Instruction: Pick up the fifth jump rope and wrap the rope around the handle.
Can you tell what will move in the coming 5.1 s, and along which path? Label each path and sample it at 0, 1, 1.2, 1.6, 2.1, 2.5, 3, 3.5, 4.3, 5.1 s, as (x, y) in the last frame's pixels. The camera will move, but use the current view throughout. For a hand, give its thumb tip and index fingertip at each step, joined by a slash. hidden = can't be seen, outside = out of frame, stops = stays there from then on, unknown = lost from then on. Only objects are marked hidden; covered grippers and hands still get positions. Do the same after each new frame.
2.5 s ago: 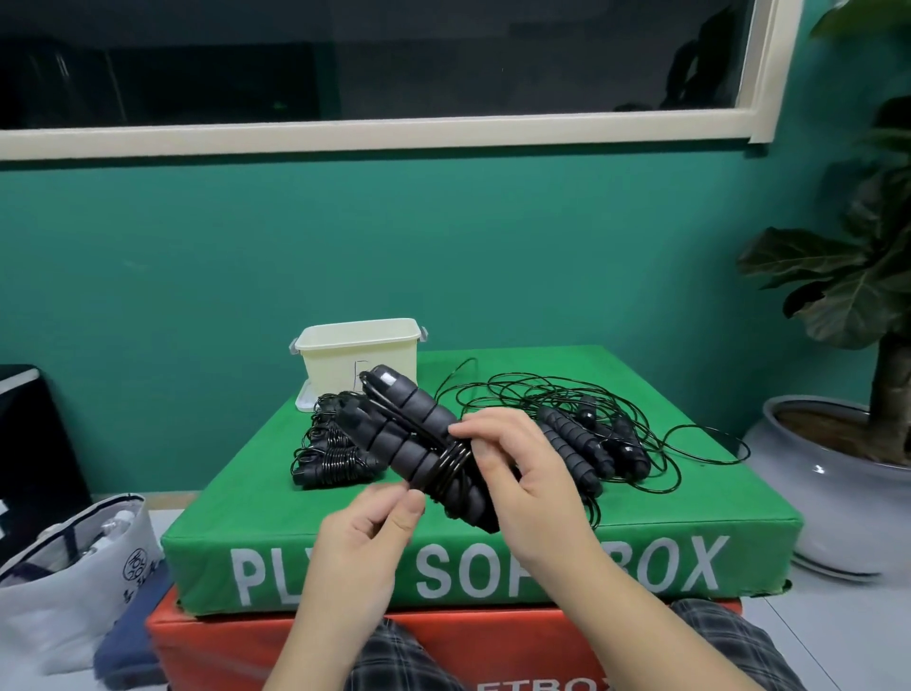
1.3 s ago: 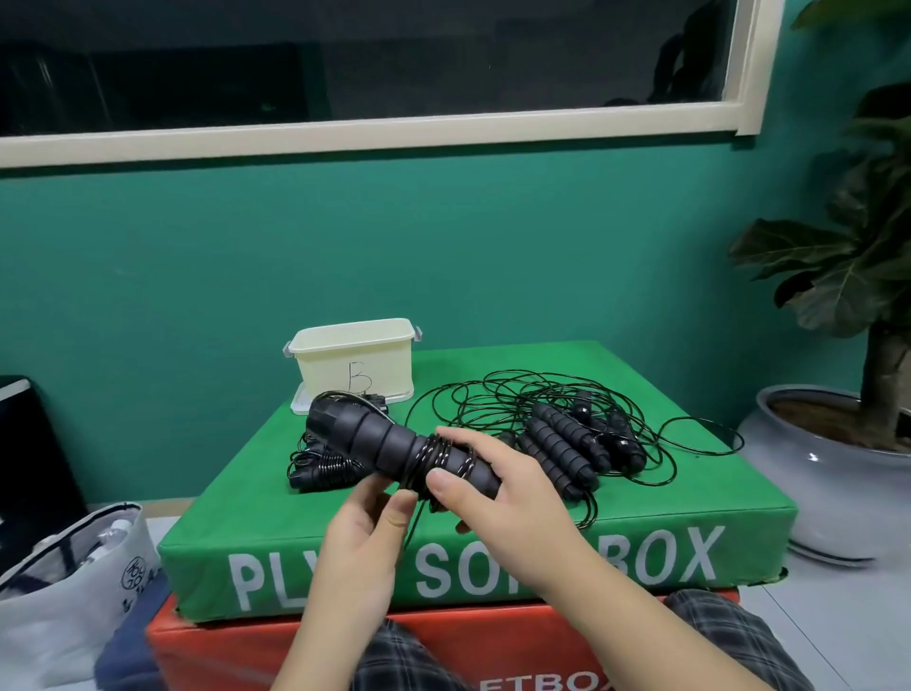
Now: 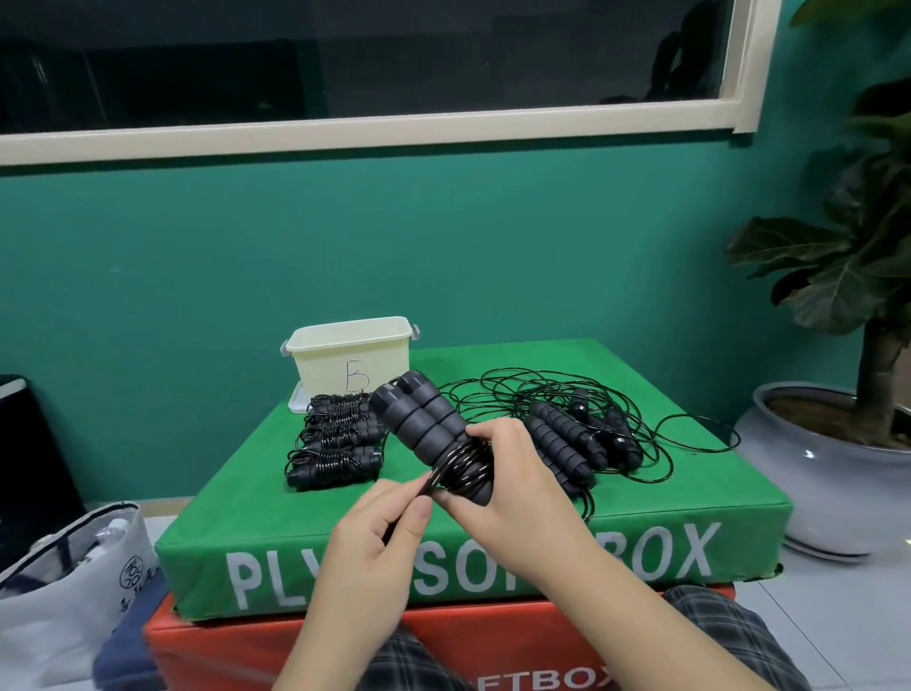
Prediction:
black jump rope with foam handles: (438, 442) (419, 455) (418, 444) (433, 442) (421, 449) (410, 458) (415, 452) (420, 449) (409, 464) (422, 452)
left hand: (431, 494)/(454, 480) (403, 490)/(416, 530) (406, 492)/(424, 512) (434, 497)/(455, 470) (420, 482)/(404, 487) (400, 469)/(391, 543) (414, 493)/(430, 529) (424, 493)/(415, 537) (401, 477)/(393, 551) (414, 494)/(432, 512)
right hand: (430, 491)/(460, 428) (444, 442)/(428, 418) (407, 511)/(434, 406) (440, 485)/(445, 409) (424, 498)/(427, 428) (436, 474)/(433, 433) (408, 522)/(428, 412) (427, 492)/(424, 415) (431, 460)/(409, 427) (420, 492)/(432, 396)

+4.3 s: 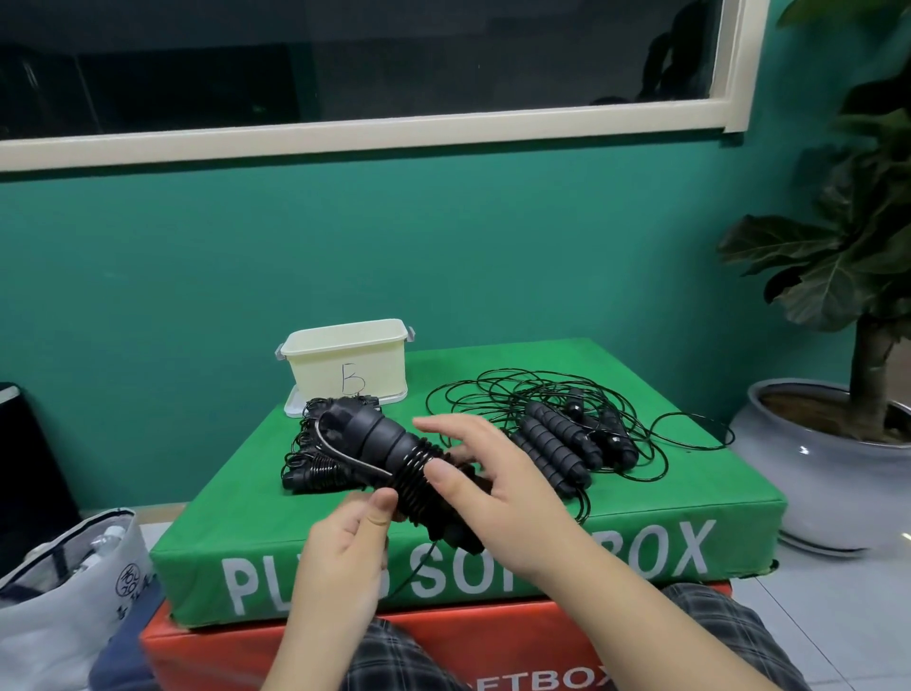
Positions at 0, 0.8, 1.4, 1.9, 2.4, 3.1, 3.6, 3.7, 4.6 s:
black jump rope with foam handles: (401, 467) (415, 455) (406, 456) (418, 475) (421, 463) (425, 457) (413, 484) (417, 484) (422, 468)
left hand: (393, 481)/(387, 554) (407, 497)/(425, 515) (420, 493)/(396, 518) (396, 484)/(403, 525) (411, 493)/(428, 519) (410, 493)/(401, 529) (390, 479)/(390, 549) (384, 473)/(400, 542) (418, 500)/(427, 503)
right hand: (424, 463)/(402, 430) (413, 495)/(425, 399) (409, 493)/(408, 418) (445, 448)/(405, 432) (409, 519)/(427, 406) (419, 498)/(423, 423) (432, 465)/(418, 444) (438, 457)/(417, 438) (408, 501)/(438, 405)

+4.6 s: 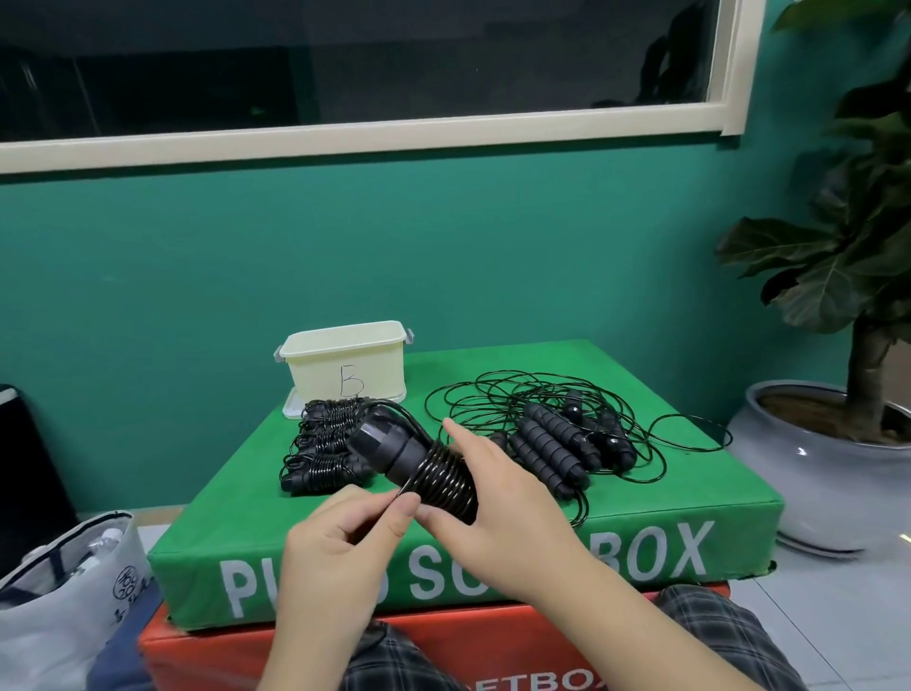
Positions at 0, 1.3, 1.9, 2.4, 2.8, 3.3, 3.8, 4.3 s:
black jump rope with foam handles: (420, 470) (421, 462) (428, 462) (415, 487) (422, 466) (429, 466) (417, 484) (410, 488)
left hand: (416, 501)/(425, 505) (403, 497)/(420, 526) (399, 483)/(400, 482) (383, 481)/(400, 497) (395, 503)/(407, 491) (401, 507)/(412, 476) (385, 498)/(383, 475) (392, 498)/(389, 544)
right hand: (406, 503)/(436, 407) (406, 504)/(422, 411) (412, 498)/(434, 419) (413, 497)/(405, 453) (400, 514)/(424, 406) (423, 506)/(427, 428) (422, 505)/(408, 460) (423, 480)/(385, 435)

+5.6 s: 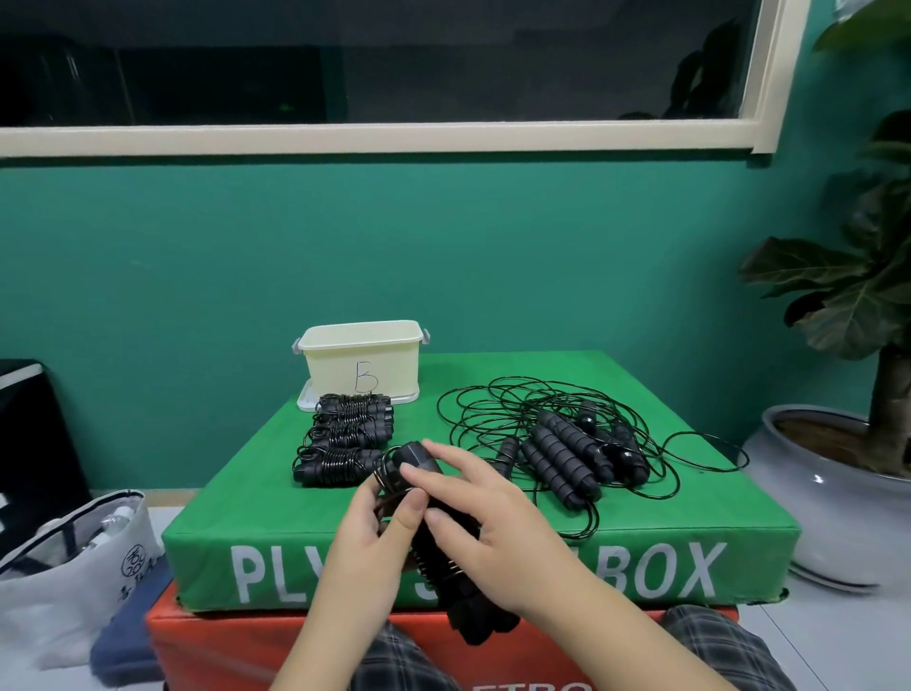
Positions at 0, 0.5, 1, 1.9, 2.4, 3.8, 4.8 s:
black jump rope with foam handles: (444, 541) (440, 536) (426, 548) (413, 541) (412, 538) (410, 551) (423, 547)
left hand: (428, 493)/(418, 460) (457, 504)/(431, 463) (435, 492)/(438, 482) (433, 482)/(410, 468) (432, 497)/(389, 446) (387, 478)/(407, 444) (408, 481)/(401, 421)
right hand: (420, 515)/(387, 466) (435, 478)/(430, 454) (425, 477)/(425, 470) (435, 484)/(439, 469) (436, 483)/(432, 468) (451, 481)/(424, 454) (449, 475)/(433, 460)

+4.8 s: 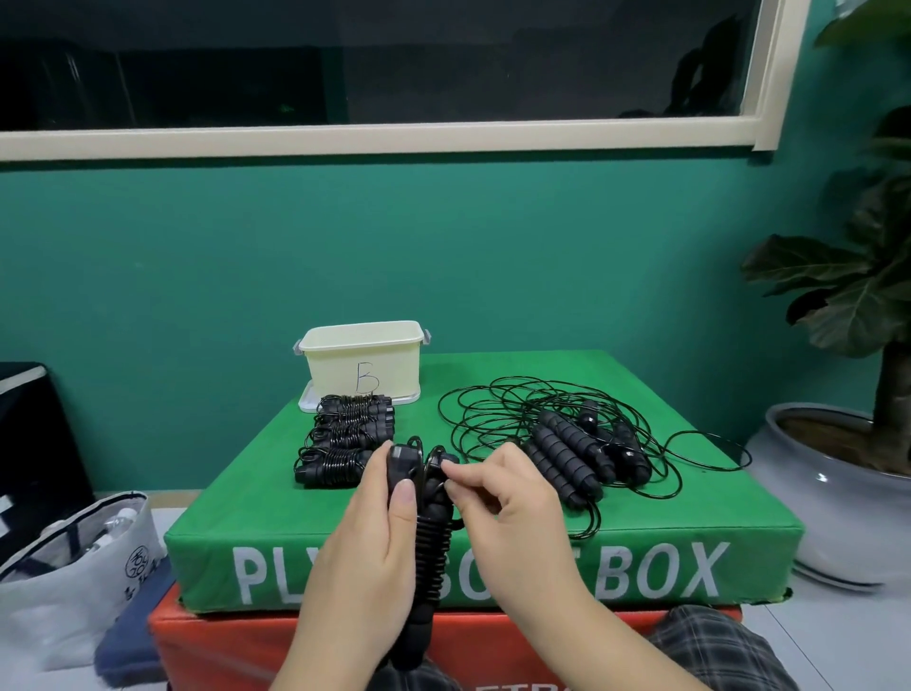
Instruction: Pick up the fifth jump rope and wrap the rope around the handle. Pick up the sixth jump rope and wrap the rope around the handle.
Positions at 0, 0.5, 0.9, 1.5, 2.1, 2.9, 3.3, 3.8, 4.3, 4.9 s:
black jump rope with foam handles: (423, 549) (415, 549) (408, 532) (399, 518) (433, 492) (446, 496) (405, 494) (338, 491) (343, 482) (343, 482)
left hand: (407, 482)/(400, 422) (377, 465)/(383, 429) (347, 465)/(360, 429) (334, 464)/(341, 433) (338, 456)/(352, 504) (380, 483)/(394, 519) (342, 496)/(368, 499) (296, 485)/(307, 493) (349, 505)/(311, 500) (459, 521)/(443, 484)
right hand: (448, 476)/(433, 462) (426, 480)/(424, 440) (427, 495)/(410, 524) (384, 531)/(406, 424) (424, 501)/(409, 438) (444, 500)/(464, 465) (454, 495)/(457, 459) (483, 491)/(476, 470) (502, 496)/(494, 477) (554, 476)/(551, 455)

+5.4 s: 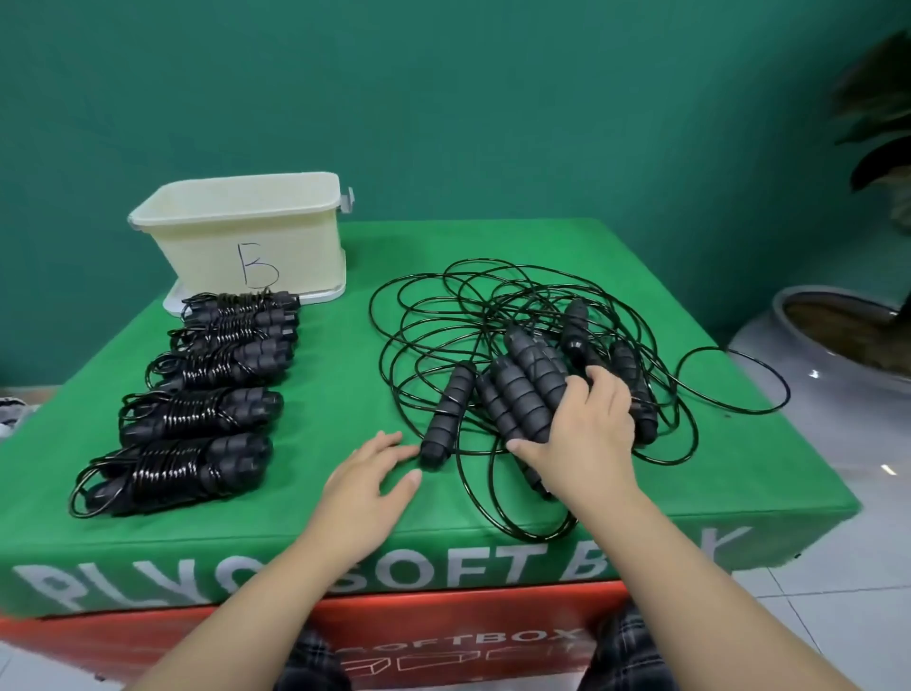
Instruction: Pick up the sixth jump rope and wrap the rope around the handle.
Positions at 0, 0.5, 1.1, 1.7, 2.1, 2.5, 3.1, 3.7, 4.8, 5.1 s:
black jump rope with foam handles: (548, 382) (461, 439) (404, 426) (265, 389) (317, 435) (320, 438) (317, 439) (282, 232) (290, 312) (242, 332)
left hand: (419, 465)/(422, 435) (452, 401)/(434, 445) (395, 373)/(383, 375) (286, 336)/(256, 303) (355, 395)/(334, 357) (347, 404)/(342, 361) (350, 409)/(346, 361) (336, 221)/(357, 144) (372, 267)/(355, 184) (309, 285)/(299, 191)
right hand: (507, 442)/(571, 386) (485, 484)/(494, 419) (435, 471)/(431, 411) (537, 380)/(533, 369) (561, 363)/(570, 336) (605, 360)/(585, 329) (564, 374)/(573, 318) (541, 372)/(544, 337) (589, 444)/(600, 452) (573, 367)/(597, 375)

